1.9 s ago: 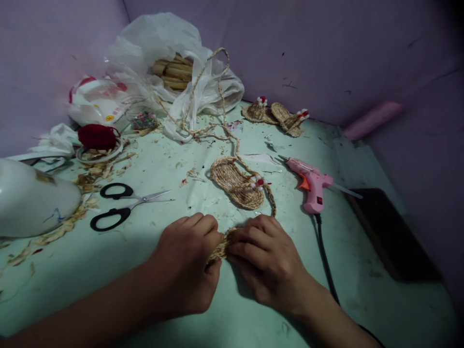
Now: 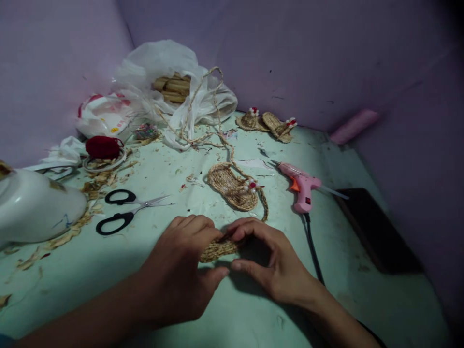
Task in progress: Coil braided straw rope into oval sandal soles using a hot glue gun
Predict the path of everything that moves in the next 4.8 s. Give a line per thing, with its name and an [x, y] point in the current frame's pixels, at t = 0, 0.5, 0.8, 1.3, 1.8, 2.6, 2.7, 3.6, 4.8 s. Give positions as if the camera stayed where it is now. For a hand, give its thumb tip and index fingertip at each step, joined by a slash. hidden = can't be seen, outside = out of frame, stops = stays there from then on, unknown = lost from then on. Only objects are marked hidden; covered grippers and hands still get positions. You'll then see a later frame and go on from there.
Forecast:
coiled straw sandal sole: [218, 249] [225, 240] [225, 241] [218, 241] [211, 235] [207, 222] [207, 222] [210, 224] [222, 230]
pink hot glue gun: [300, 182] [300, 182] [300, 182] [301, 181] [341, 225] [309, 237] [309, 237] [309, 234] [302, 230]
braided straw rope: [264, 204] [277, 207] stops
left hand: [216, 259]/[224, 242] [219, 251]/[220, 240] [218, 249]/[219, 239] [206, 250]/[211, 241] [203, 238]/[210, 227] [204, 227]/[205, 216] [204, 227]/[206, 216] [204, 228]/[209, 217] [204, 233]/[217, 227]
right hand: [232, 257]/[231, 243] [311, 231]/[316, 238] [321, 221]/[308, 235] [295, 187]/[295, 185] [344, 257]/[307, 227] [318, 266]/[290, 255] [317, 265]/[291, 256] [320, 265]/[296, 255] [315, 261]/[298, 257]

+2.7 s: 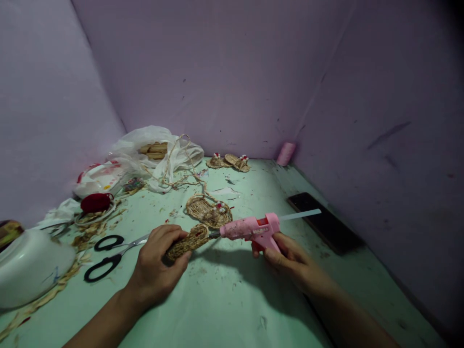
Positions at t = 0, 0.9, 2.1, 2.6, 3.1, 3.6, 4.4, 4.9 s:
coiled straw sandal sole: [188, 243] [190, 244] [199, 246] [201, 248] [203, 254] [196, 263] [199, 258] [202, 258]
pink hot glue gun: [257, 231] [258, 229] [258, 230] [256, 231] [260, 224] [258, 197] stops
left hand: [186, 248]/[186, 238] [186, 249]/[188, 238] [186, 253]/[194, 242] [187, 254]/[196, 243] [190, 260]/[199, 249] [190, 269]/[195, 261] [187, 266]/[197, 258] [188, 265]/[198, 260]
right hand: [263, 248]/[255, 253] [264, 246]/[258, 251] [264, 247]/[263, 254] [263, 249]/[263, 255] [266, 240]/[257, 246] [260, 203]/[260, 206] [224, 254]/[228, 260] [231, 246]/[220, 252]

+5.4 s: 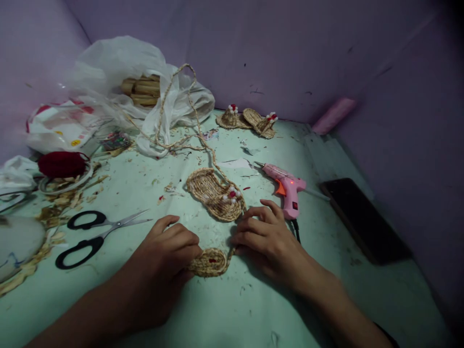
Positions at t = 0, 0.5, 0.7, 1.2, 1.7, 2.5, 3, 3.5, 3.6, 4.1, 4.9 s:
coiled straw sandal sole: [207, 262] [214, 269] [214, 270] [215, 278] [199, 259] [197, 258] [197, 256] [197, 255] [196, 255] [191, 260] [200, 258]
straw sandal with red and white beads: [215, 194] [215, 194] [215, 194] [215, 194] [215, 194] [215, 194] [231, 166] [284, 138] [292, 145] stops
braided straw rope: [243, 208] [241, 208] [241, 209] [237, 217] [231, 206] [224, 224] [224, 224] [224, 224] [224, 224] [225, 214] [241, 223]
left hand: [186, 262]/[202, 265] [192, 264]/[205, 267] [192, 264]/[206, 267] [188, 275]/[221, 267] [193, 265]/[181, 273] [200, 282]/[187, 278] unknown
right hand: [236, 246]/[231, 245] [238, 252]/[231, 258] [232, 255]/[230, 252] [228, 280]/[231, 266] [215, 277]/[222, 271] [227, 252]/[228, 240] [238, 154]/[230, 152] [279, 155]/[276, 139] [254, 194]/[245, 181] [207, 276]/[206, 276] [259, 235]/[259, 226]

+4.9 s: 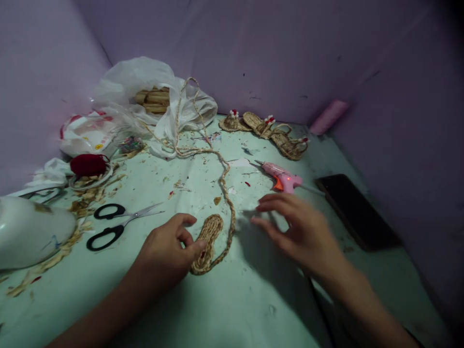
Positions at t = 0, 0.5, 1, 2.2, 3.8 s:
coiled straw sandal sole: [207, 243] [212, 241] [208, 234] [203, 226] [205, 230]
pink hot glue gun: [283, 179] [285, 182] [292, 207] [273, 245] [278, 233]
left hand: [204, 242]/[195, 229] [212, 246]/[203, 245] [210, 238]/[205, 217] [204, 230]/[200, 215] [206, 232]/[203, 219]
right hand: [257, 220]/[258, 214] [279, 195]/[288, 201] [292, 230]/[277, 217] [278, 266]/[267, 263] [277, 254]/[272, 258]

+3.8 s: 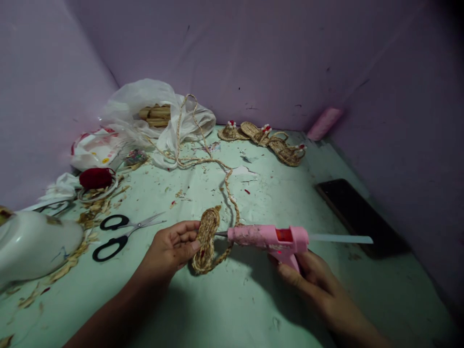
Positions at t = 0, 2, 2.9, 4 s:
coiled straw sandal sole: [206, 240] [209, 244] hidden [195, 250]
pink hot glue gun: [277, 242] [283, 232] [286, 196] [278, 187]
right hand: [277, 263]/[273, 268] [282, 254]/[276, 258] [284, 206]/[286, 213] [235, 252]/[232, 266]

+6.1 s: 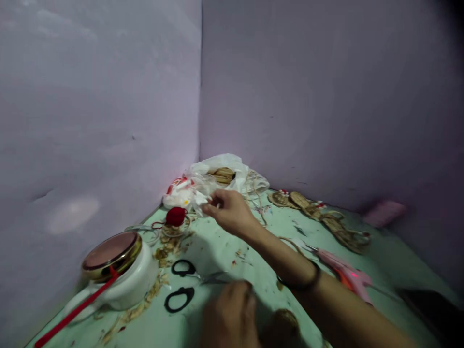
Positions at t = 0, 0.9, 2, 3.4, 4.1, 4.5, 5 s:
coiled straw sandal sole: [284, 327] [284, 327] [284, 327] [284, 327] [291, 341] [290, 345] [290, 345]
braided straw rope: [291, 244] [291, 244] [291, 244] [291, 244] [331, 309] [335, 316] [329, 312]
crumpled white tissue: [201, 200] [208, 247] [220, 281] [226, 224] stops
right hand: [201, 210]/[204, 212] outside outside/[247, 332] [401, 341]/outside outside outside outside

